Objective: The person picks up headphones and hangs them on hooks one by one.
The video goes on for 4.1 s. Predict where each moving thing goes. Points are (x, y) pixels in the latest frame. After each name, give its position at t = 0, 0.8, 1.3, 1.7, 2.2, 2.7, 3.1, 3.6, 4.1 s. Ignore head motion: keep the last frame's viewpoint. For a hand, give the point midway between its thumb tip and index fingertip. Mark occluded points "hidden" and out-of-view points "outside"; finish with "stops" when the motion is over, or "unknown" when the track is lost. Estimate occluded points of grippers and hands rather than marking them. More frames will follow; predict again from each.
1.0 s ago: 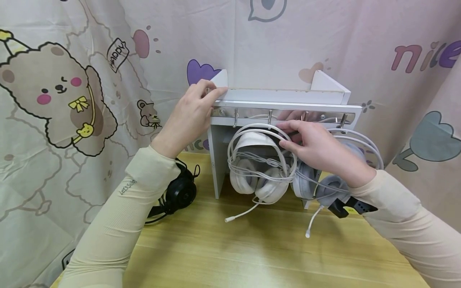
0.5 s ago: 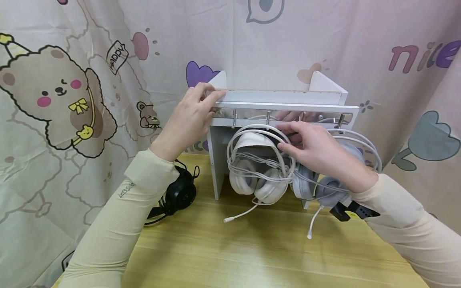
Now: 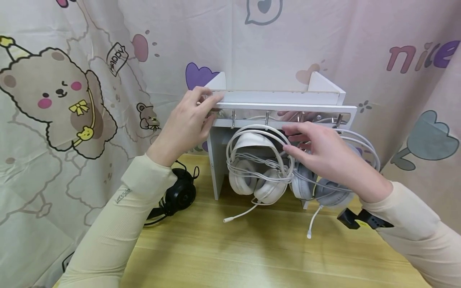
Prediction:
left hand: (214, 104) (219, 134) (211, 154) (196, 161) (174, 166) (154, 174) (137, 179) (122, 190) (117, 200)
right hand: (278, 138) (275, 160) (272, 169) (276, 163) (290, 144) (300, 128) (312, 109) (322, 101) (315, 102)

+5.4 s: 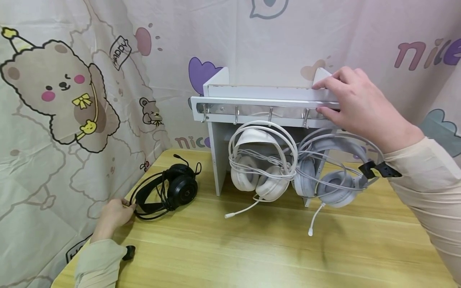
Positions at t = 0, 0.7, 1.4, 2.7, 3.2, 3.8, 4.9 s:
black headset: (169, 190) (167, 189) (163, 187) (168, 183) (171, 180) (180, 171) (189, 156)
left hand: (125, 208) (119, 191) (118, 169) (138, 151) (144, 142) (155, 130) (166, 114)

